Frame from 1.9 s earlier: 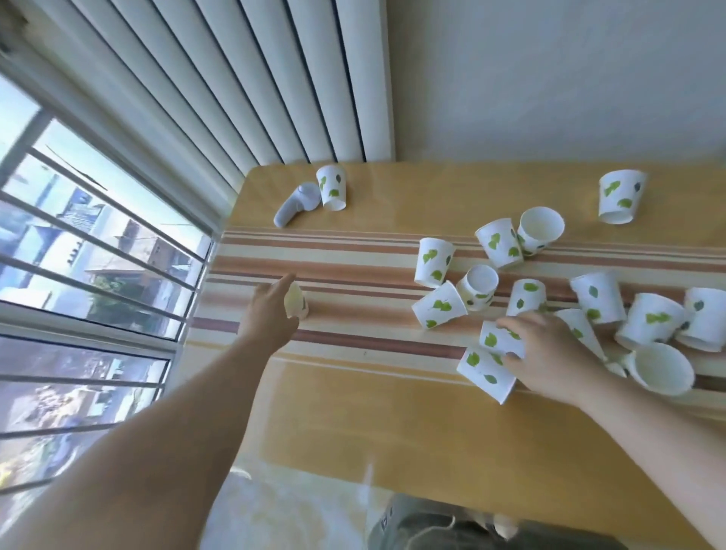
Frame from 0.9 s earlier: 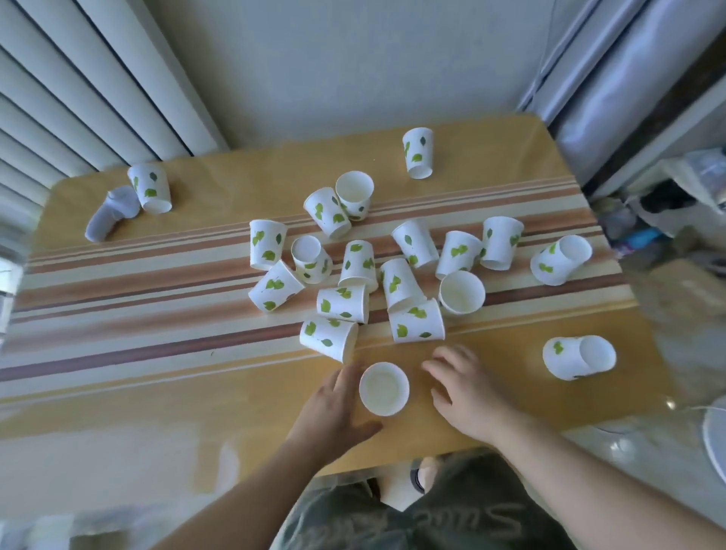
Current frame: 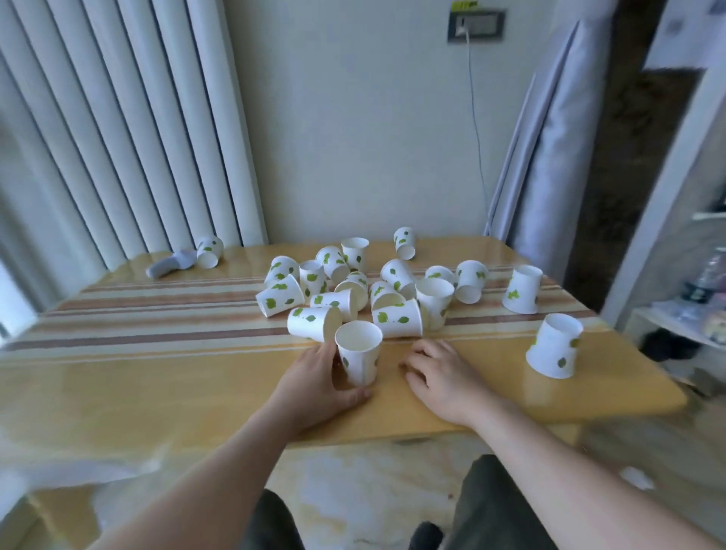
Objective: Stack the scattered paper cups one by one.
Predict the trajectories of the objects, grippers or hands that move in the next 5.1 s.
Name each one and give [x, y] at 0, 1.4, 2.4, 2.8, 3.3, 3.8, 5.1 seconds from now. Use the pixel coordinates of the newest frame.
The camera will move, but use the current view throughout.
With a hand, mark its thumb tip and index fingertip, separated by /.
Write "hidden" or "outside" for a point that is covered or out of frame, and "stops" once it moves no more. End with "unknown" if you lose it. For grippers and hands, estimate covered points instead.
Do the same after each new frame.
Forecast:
white paper cup with green leaves: [360, 352] [374, 344] [377, 343] [378, 339] [381, 348] [380, 348] [368, 334]
white paper cup with green leaves: [433, 302] [399, 315] [388, 329] hidden hidden hidden hidden
white paper cup with green leaves: [399, 320] hidden [410, 303] [385, 314] [382, 326] [380, 325] hidden
white paper cup with green leaves: [314, 323] [314, 323] [314, 323] [314, 323] [314, 323] [334, 267] [362, 307]
white paper cup with green leaves: [334, 305] [334, 305] [334, 305] [334, 305] [334, 305] [334, 305] [316, 295]
left hand: [373, 390]/[348, 338] [396, 358]/[382, 329] [393, 360]/[380, 328] [398, 359]/[375, 339] [305, 341]/[322, 295] [360, 284]/[342, 259] [333, 316]/[308, 303]
right hand: [408, 370]/[400, 361] [381, 331]/[416, 275] [420, 303]/[412, 274] [372, 338]/[387, 295] [369, 361]/[378, 328] [368, 361]/[378, 329] [354, 343]/[363, 315]

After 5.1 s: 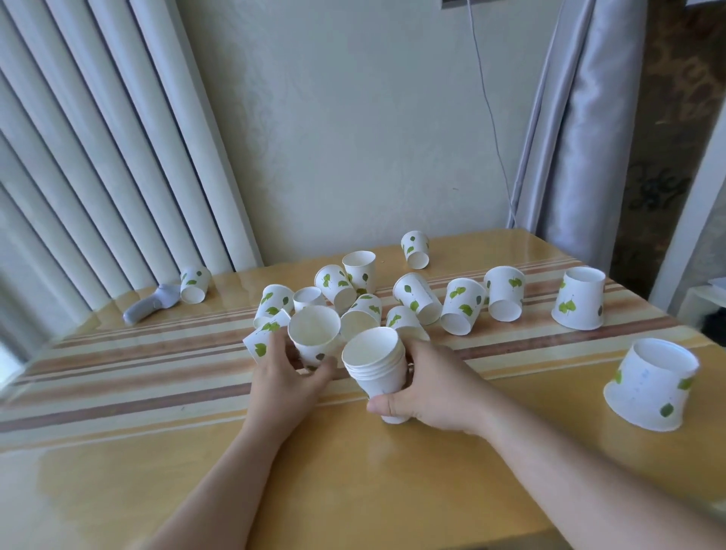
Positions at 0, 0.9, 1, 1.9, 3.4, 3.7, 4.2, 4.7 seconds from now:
white paper cup with green leaves: [385, 388] [367, 380] stops
white paper cup with green leaves: [314, 335] [357, 334] [357, 339] hidden hidden hidden hidden hidden
white paper cup with green leaves: [264, 340] [264, 340] [272, 332] [329, 298] [359, 339] hidden hidden hidden
white paper cup with green leaves: [309, 299] [309, 299] [309, 299] hidden [286, 317] [348, 310] [355, 338] [356, 337]
left hand: [337, 362]/[304, 347] [351, 355]/[335, 314] [300, 324]/[297, 317] [353, 324]/[316, 275] [304, 324]/[286, 302] [370, 342]/[346, 277] [293, 307]/[281, 286] [295, 316]/[249, 285]
right hand: [368, 406]/[376, 361] [350, 403]/[361, 353] stops

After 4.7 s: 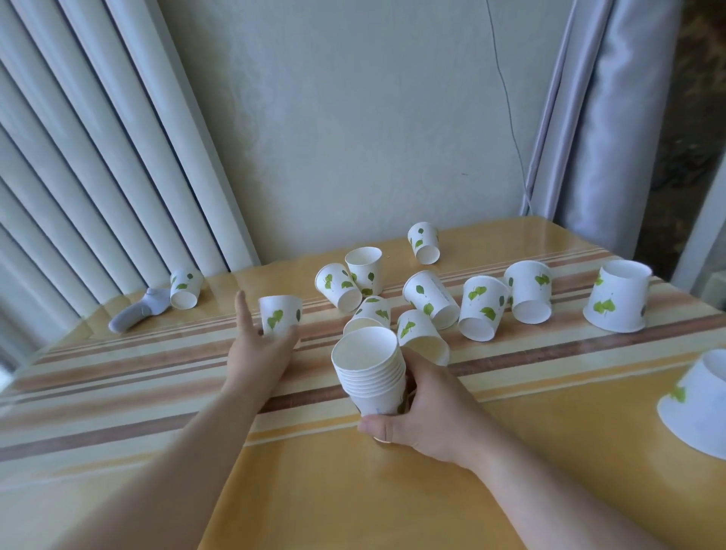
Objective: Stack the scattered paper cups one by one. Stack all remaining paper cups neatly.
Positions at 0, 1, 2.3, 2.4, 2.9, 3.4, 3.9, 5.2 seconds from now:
white paper cup with green leaves: [378, 399] [339, 387] [277, 372] [281, 373] [368, 388] [367, 388] [330, 383] [302, 364]
white paper cup with green leaves: [280, 316] [289, 341] [224, 326] [226, 333] [351, 358] hidden hidden hidden
white paper cup with green leaves: [185, 288] [185, 288] [205, 313] [195, 333] [252, 326] [335, 318] [318, 321] hidden
white paper cup with green leaves: [422, 337] [422, 337] [422, 337] [422, 337] [422, 337] [422, 337] [422, 337] [355, 306]
left hand: [295, 324]/[242, 291] [256, 334]/[264, 335] [209, 330]/[191, 293] [212, 363]/[209, 332] [300, 353]/[295, 331] [371, 353]/[357, 317] [352, 381]/[337, 354] [326, 381]/[311, 336]
right hand: [362, 427]/[373, 373] [320, 415]/[337, 363] [260, 401]/[272, 355] [263, 399]/[276, 356] [348, 409]/[364, 372] [348, 413]/[361, 362] [376, 408]/[365, 363] [392, 344]/[384, 279]

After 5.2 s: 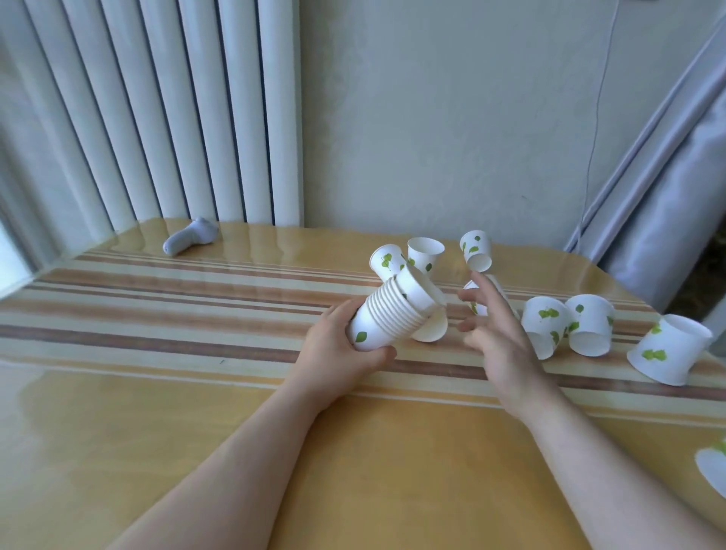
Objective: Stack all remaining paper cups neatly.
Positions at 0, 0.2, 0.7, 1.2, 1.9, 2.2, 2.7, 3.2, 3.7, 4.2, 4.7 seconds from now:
white paper cup with green leaves: [369, 329] [361, 322] [359, 319] [377, 334] [372, 326] [371, 328] [372, 329] [371, 330] [421, 331] [410, 328] [410, 329]
white paper cup with green leaves: [417, 290] [395, 280] [395, 276] hidden hidden hidden hidden hidden hidden hidden hidden
white paper cup with green leaves: [431, 324] [431, 324] [446, 299] [454, 298] [417, 291] [417, 291] [421, 295] hidden hidden hidden hidden
white paper cup with green leaves: [482, 295] [482, 295] [482, 295] [482, 295] [476, 296] [461, 301] [477, 282] [433, 281] [430, 269] [403, 273] [404, 271]
white paper cup with green leaves: [388, 262] [388, 262] [388, 262] [388, 262] [388, 262] [388, 262] [388, 262] [388, 262] [388, 262] [368, 256] [348, 250]
left hand: [389, 351]/[383, 305] [385, 340]/[373, 300] [383, 335]/[370, 298] [390, 355]/[386, 300] [391, 347]/[381, 300] [391, 346]/[379, 299] [394, 351]/[384, 301] [399, 351]/[391, 305] [383, 354]/[419, 326] unknown
right hand: [466, 333]/[466, 272] [463, 335]/[426, 278] [428, 308]/[458, 285] [445, 303]/[458, 277] [469, 306]/[482, 273] [458, 311]/[466, 284] [486, 277]/[476, 267] [417, 307]/[420, 266] [405, 330]/[425, 293] [400, 340]/[414, 295] [398, 340]/[415, 292]

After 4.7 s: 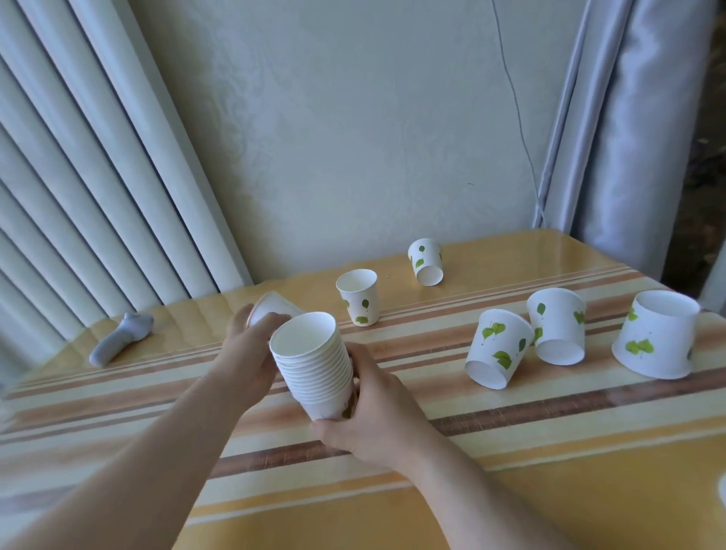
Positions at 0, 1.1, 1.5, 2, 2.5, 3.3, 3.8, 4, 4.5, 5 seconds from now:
white paper cup with green leaves: [329, 403] [323, 403] [269, 380] [275, 379] [283, 377] [280, 377] [281, 375] [281, 375] [277, 375] [289, 386]
white paper cup with green leaves: [273, 311] [323, 329] [292, 305] [300, 298] [331, 301] hidden hidden hidden hidden hidden
white paper cup with green leaves: [358, 296] [358, 296] [358, 296] [356, 295] [380, 275] [336, 291] [318, 301] [317, 301] [312, 301] [337, 320]
white paper cup with green leaves: [425, 261] [425, 261] [425, 261] [425, 261] [425, 261] [425, 261] [419, 259] [411, 262] [390, 271] [395, 298]
left hand: [290, 317]/[275, 302] [335, 417]/[326, 380] [294, 382]/[274, 368] [291, 393]/[275, 370] [301, 398]/[279, 371] [299, 398]/[280, 361] [296, 396]/[281, 360] [297, 395]/[280, 360] [297, 397]/[277, 360] [301, 412]/[286, 372]
right hand: [316, 423]/[329, 355] [317, 443]/[324, 375] [350, 412]/[335, 369] [330, 309]/[378, 269] [381, 266]/[374, 275] [345, 312]/[339, 278] [414, 256]/[438, 243] [407, 274]/[430, 258] [358, 274]/[388, 263] [388, 287]/[392, 282]

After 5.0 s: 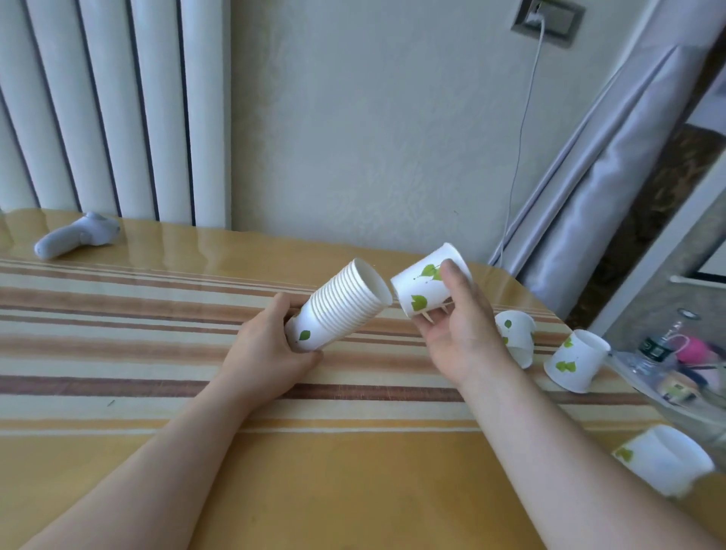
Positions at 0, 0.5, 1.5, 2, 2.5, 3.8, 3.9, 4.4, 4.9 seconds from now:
white paper cup with green leaves: [309, 330] [334, 349] [350, 358] [352, 360] [370, 372] [370, 370] [369, 369] [370, 372] [410, 402]
white paper cup with green leaves: [430, 280] [420, 295] [420, 304] hidden hidden hidden hidden hidden hidden
white paper cup with green leaves: [477, 334] [477, 334] [472, 348] [469, 296] [449, 311] [440, 303] [440, 302] hidden hidden
white paper cup with green leaves: [515, 337] [515, 337] [515, 337] [515, 337] [515, 338] [512, 273] [487, 272] [442, 293] [440, 312]
left hand: [315, 356]/[307, 317] [345, 377]/[338, 322] [363, 390]/[363, 335] [366, 392]/[369, 331] [382, 405]/[385, 343] [383, 402]/[382, 351] [383, 401]/[382, 351] [384, 405]/[383, 347] [418, 445]/[418, 382]
right hand: [434, 269]/[434, 266] [411, 327]/[432, 291] [460, 335]/[498, 314] [457, 301]/[469, 281] [513, 331]/[523, 312] [518, 282]/[503, 276] [486, 294]/[496, 269] [437, 343]/[478, 285] [534, 458]/[549, 401]

